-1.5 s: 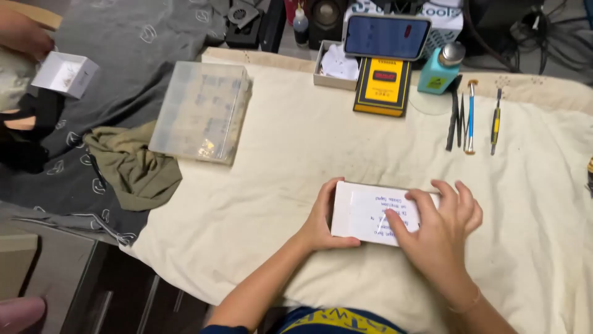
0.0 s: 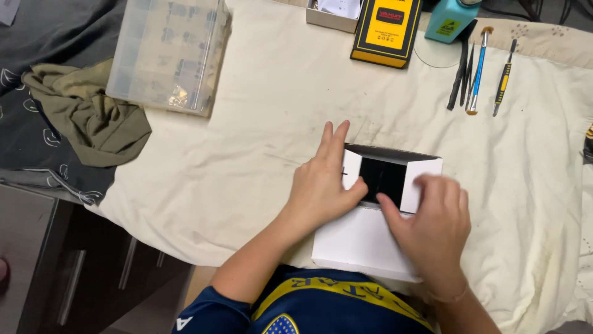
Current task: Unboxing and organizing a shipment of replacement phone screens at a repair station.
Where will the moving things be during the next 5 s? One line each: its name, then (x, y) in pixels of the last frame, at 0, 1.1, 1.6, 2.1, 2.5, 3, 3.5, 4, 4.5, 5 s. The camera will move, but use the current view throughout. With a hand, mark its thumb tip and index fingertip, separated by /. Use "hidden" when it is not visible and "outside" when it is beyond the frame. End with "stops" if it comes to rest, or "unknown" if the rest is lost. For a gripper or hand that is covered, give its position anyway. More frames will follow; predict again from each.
small white box with handwriting: (385, 190) (374, 203) (374, 207) stops
left hand: (359, 183)/(347, 123) (294, 200)/(308, 176) (296, 196)/(307, 177) (297, 199)/(308, 179) (296, 210)/(307, 190) (296, 204)/(307, 184) (295, 206)/(306, 186) (297, 214)/(308, 194) (297, 207)/(306, 187) (298, 198)/(308, 176)
right hand: (384, 195)/(419, 185) (363, 211)/(364, 172) (376, 234)/(369, 223) (343, 233)/(361, 172) (361, 244)/(368, 195) (345, 249)/(359, 208) (373, 266)/(371, 231) (368, 215)/(366, 196) (377, 272)/(379, 228) (395, 222)/(374, 189)

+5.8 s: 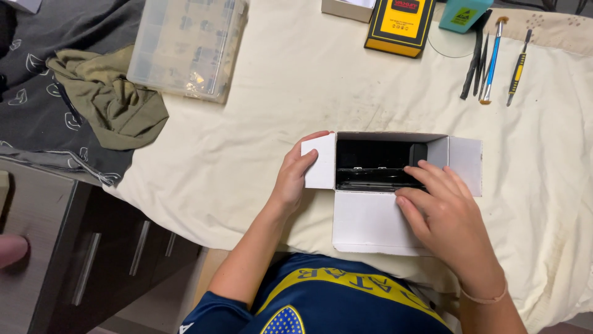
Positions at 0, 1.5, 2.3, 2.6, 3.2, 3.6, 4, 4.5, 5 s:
small white box with handwriting: (391, 178) (399, 170) (383, 174) (462, 197) outside stops
left hand: (317, 150)/(328, 134) (332, 250)/(338, 170) (337, 152)/(339, 133) (415, 139)/(425, 121) unknown
right hand: (402, 199)/(401, 198) (462, 186)/(469, 156) (417, 213)/(451, 137) (471, 248)/(537, 209) unknown

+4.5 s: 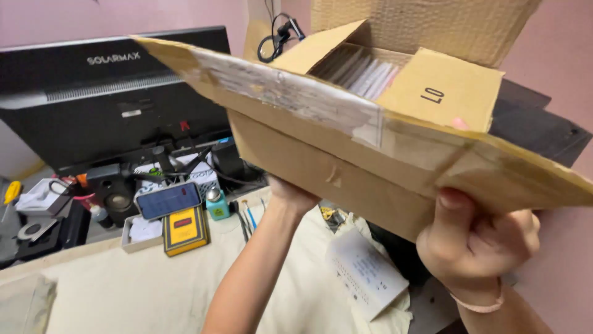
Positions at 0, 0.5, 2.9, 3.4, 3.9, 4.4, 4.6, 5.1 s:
brown cardboard box: (371, 139) (275, 271) (256, 304) (244, 306) (223, 320) (223, 326) (221, 326) outside
left hand: (258, 162)/(316, 149) (202, 276)/(236, 275) outside outside outside outside outside outside
right hand: (459, 189)/(470, 214) outside/(259, 326) (306, 109)/(325, 81) (298, 262)/(320, 276) (279, 315)/(272, 298) outside/(271, 304) outside/(269, 318) (204, 275)/(203, 254)

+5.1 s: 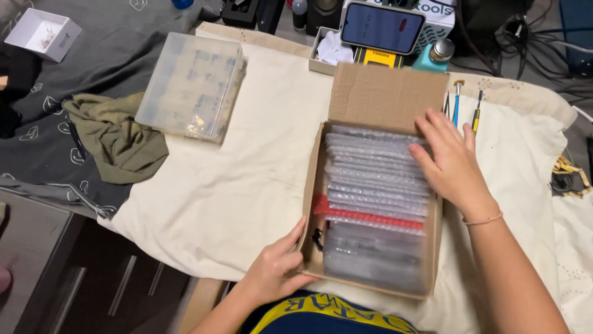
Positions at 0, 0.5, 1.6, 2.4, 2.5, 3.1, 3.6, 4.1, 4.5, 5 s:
bubble-wrapped screen marked 7G Plus: hidden hidden hidden hidden hidden hidden (381, 151) (394, 119) (413, 138) (503, 210)
left hand: (317, 277)/(289, 275) (314, 204)/(316, 183) (370, 126)/(363, 121) (367, 147)/(371, 126) (368, 139)/(370, 124) (369, 139)/(375, 122) (354, 140)/(349, 133) (354, 100)/(354, 102) (362, 109)/(358, 119) (365, 143)/(361, 149)
right hand: (413, 146)/(417, 120) (408, 142)/(405, 143) (389, 180)/(381, 162) (389, 178)/(383, 158) (387, 179)/(380, 161) (386, 178)/(379, 162) (392, 162)/(387, 160) (425, 129)/(468, 91) (444, 141)/(452, 126) (500, 230)/(520, 232)

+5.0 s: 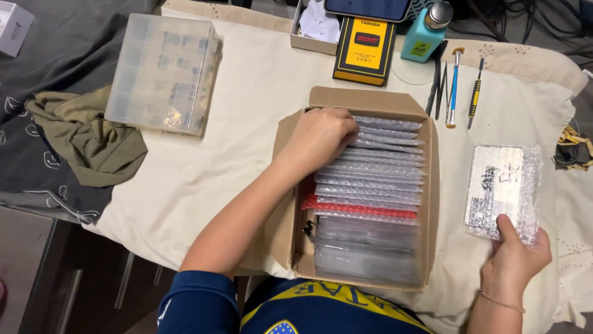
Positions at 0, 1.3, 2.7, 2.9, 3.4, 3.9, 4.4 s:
bubble-wrapped screen with orange flex cable: hidden hidden hidden (367, 155) (373, 138) (379, 137) (379, 142)
left hand: (353, 132)/(349, 138) (359, 115)/(357, 118) (349, 133)/(352, 96) (359, 138)/(351, 106) (358, 122)/(354, 125) (362, 123)/(354, 134) (341, 104)/(323, 124)
right hand: (499, 215)/(520, 215) (407, 119)/(416, 116) (381, 164)/(380, 158) (385, 151)/(381, 152) (406, 124)/(404, 113) (405, 134)/(411, 126) (408, 129)/(412, 118)

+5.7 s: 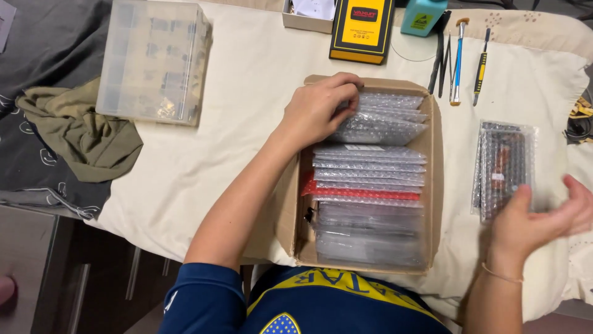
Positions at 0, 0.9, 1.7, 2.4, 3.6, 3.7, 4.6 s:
bubble-wrapped black screen: (375, 127) (360, 128) (375, 112) (374, 126) (380, 116) (431, 87) (403, 166)
left hand: (351, 107)/(349, 108) (356, 103)/(355, 100) (351, 92)/(351, 94) (358, 118)/(354, 118) (336, 107)/(327, 63) (285, 112)/(321, 46) (391, 221)/(423, 141)
right hand: (526, 195)/(563, 181) (383, 155)/(383, 116) (413, 120)/(426, 112) (393, 120)/(392, 126) (421, 132)/(429, 125) (434, 138)/(463, 136) (477, 207)/(470, 174)

